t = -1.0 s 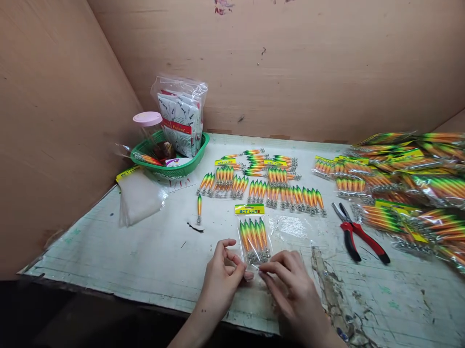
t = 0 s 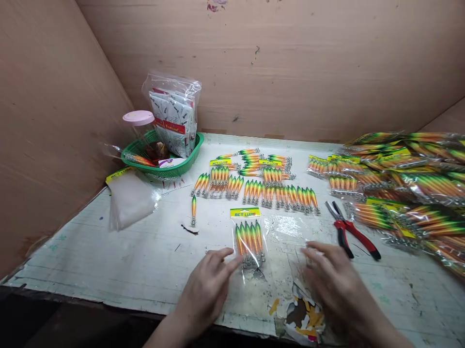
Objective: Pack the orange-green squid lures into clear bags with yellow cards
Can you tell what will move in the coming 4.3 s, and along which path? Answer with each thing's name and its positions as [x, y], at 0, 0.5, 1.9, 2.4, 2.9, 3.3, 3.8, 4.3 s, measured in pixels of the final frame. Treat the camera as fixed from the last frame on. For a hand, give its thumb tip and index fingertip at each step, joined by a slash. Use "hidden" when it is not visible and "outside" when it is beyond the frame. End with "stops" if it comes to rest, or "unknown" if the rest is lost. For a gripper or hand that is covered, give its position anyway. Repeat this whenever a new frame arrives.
left hand: [227, 275]/[245, 258] [241, 288]/[251, 274] [255, 270]/[266, 240] [255, 267]/[266, 241] [258, 266]/[266, 242] [226, 274]/[251, 245] [233, 291]/[242, 292] [263, 275]/[265, 237]
right hand: [311, 265]/[301, 250] [275, 286]/[267, 289] [273, 267]/[264, 259] [270, 262]/[264, 260] [269, 262]/[264, 263] [288, 275]/[285, 263] [281, 287]/[270, 290] [270, 268]/[264, 274]

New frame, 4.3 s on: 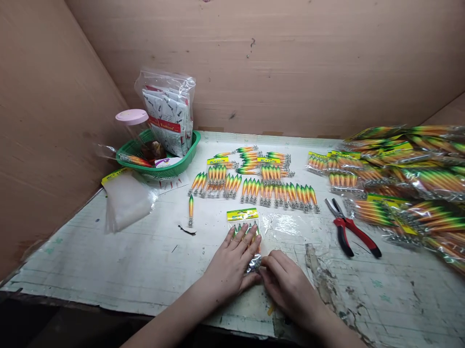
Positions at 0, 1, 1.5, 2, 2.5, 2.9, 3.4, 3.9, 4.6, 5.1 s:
clear bag of squid lures with yellow card: [246, 238] [249, 245] [250, 241] [336, 163] hidden hidden hidden hidden hidden hidden
clear bag of squid lures with yellow card: [270, 173] [270, 173] [270, 173] [270, 173] [270, 173] [272, 172] [279, 176] [243, 247] stops
left hand: [261, 277]/[263, 237] [235, 262]/[236, 275] [244, 253]/[236, 263] [227, 234]/[223, 227] [239, 201]/[242, 199] [268, 181]/[263, 183] [271, 173]/[274, 174] [238, 278]/[227, 286] [241, 282]/[231, 265] [214, 282]/[219, 267]
right hand: [268, 270]/[262, 275] [268, 261]/[266, 272] [269, 260]/[270, 271] [358, 172]/[349, 174] [274, 192]/[275, 191] [271, 186]/[273, 187] [301, 167]/[298, 172] [266, 283]/[266, 272] [241, 300]/[246, 309] [331, 264]/[329, 260]

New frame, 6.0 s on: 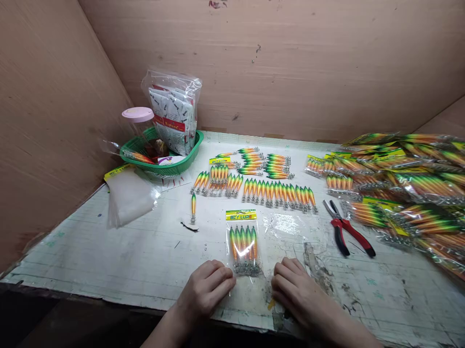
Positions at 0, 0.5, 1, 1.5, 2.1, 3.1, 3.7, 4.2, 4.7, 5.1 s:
clear bag of squid lures with yellow card: [243, 243] [243, 243] [243, 243] [244, 242] [244, 243] [253, 239] [288, 201] hidden hidden hidden
left hand: [228, 281]/[237, 285] [228, 283]/[237, 286] [228, 283]/[234, 288] [227, 276]/[233, 287] [231, 257]/[233, 268] [243, 251]/[230, 263] unknown
right hand: [276, 285]/[280, 295] [272, 286]/[276, 295] [283, 285]/[262, 273] [273, 287]/[264, 289] [264, 257]/[264, 268] [279, 259]/[274, 267] [317, 211]/[314, 208] [332, 175]/[339, 173] [305, 219]/[305, 212] [277, 212]/[276, 215]

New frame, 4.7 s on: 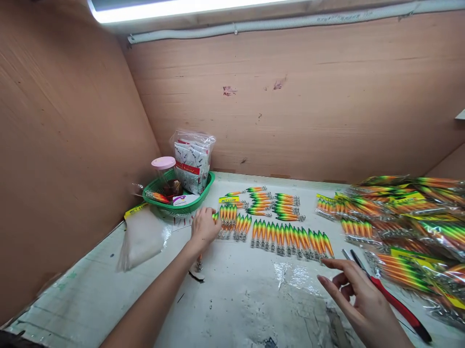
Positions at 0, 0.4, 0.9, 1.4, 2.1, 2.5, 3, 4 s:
clear bag of squid lures with yellow card: [228, 214] [228, 214] [227, 213] [246, 236] [260, 291] [260, 292] [260, 295] [260, 303]
left hand: [217, 222]/[217, 215] [217, 226]/[214, 230] [220, 217]/[217, 216] [230, 254]/[225, 266] [255, 337]/[242, 324] [254, 339]/[240, 312] [234, 343]/[249, 328] [244, 332]/outside
right hand: [320, 275]/[321, 265] [288, 264]/[287, 267] [235, 217]/[238, 212] [268, 259]/[274, 270] outside outside outside/[317, 334] [284, 326]/[285, 341]

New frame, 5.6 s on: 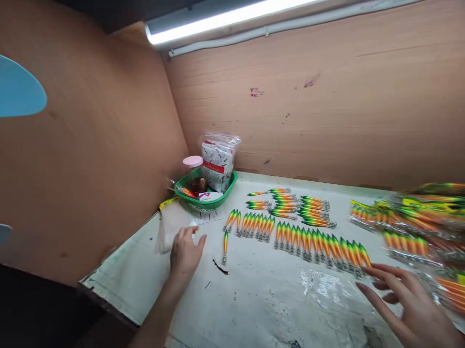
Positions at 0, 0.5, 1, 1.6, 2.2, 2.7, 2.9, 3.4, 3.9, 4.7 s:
clear bag with yellow card: [173, 220] [175, 220] [167, 221] [260, 227] [266, 238] [266, 244] [276, 244] [258, 243] [267, 257] [267, 255]
orange-green squid lure: [225, 245] [225, 245] [223, 247] [286, 259] [297, 271] [307, 272] [286, 255] [258, 250] [269, 263] [273, 264]
left hand: [199, 233]/[196, 231] [166, 219]/[161, 220] [160, 221]/[160, 221] [278, 247]/[272, 233] [265, 240]/[281, 244] [265, 240]/[281, 241] [277, 253]/[296, 257] [270, 248]/[285, 243] [268, 248]/[287, 249] [273, 251]/[284, 246]
right hand: [362, 288]/[361, 272] [252, 278]/[244, 273] [230, 269]/[225, 271] [302, 299]/[291, 287] [327, 314]/[305, 297] [342, 321]/[319, 302] [318, 298]/[296, 276] [292, 289]/[275, 269] [300, 279]/[288, 266] [303, 286]/[298, 291]

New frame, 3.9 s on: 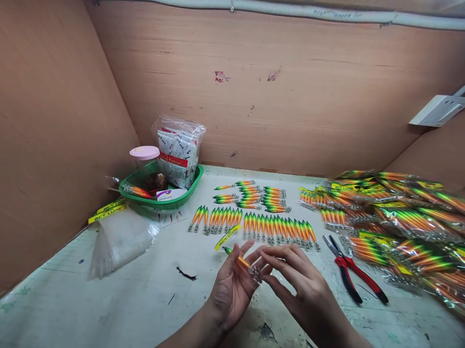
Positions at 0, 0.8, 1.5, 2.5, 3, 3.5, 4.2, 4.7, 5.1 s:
orange-green squid lure: [239, 259] [243, 259] [242, 259] [230, 258] stops
orange-green squid lure: [312, 233] [312, 233] [312, 233] [312, 233] [313, 231] [280, 292] [242, 241] [234, 251] [234, 251]
left hand: [238, 243]/[256, 241] [243, 246]/[253, 238] [246, 248]/[254, 242] [237, 246]/[247, 236] [238, 241]/[248, 234] [238, 241]/[252, 239] [237, 241]/[252, 237] [230, 238]/[246, 232] [233, 239]/[244, 233]
right hand: [270, 269]/[259, 259] [273, 275]/[268, 282] [274, 268]/[266, 266] [303, 264]/[295, 256] [319, 244]/[314, 244] [313, 338]/[303, 330] [268, 269]/[257, 265] [275, 264]/[271, 269] [312, 242]/[308, 240]

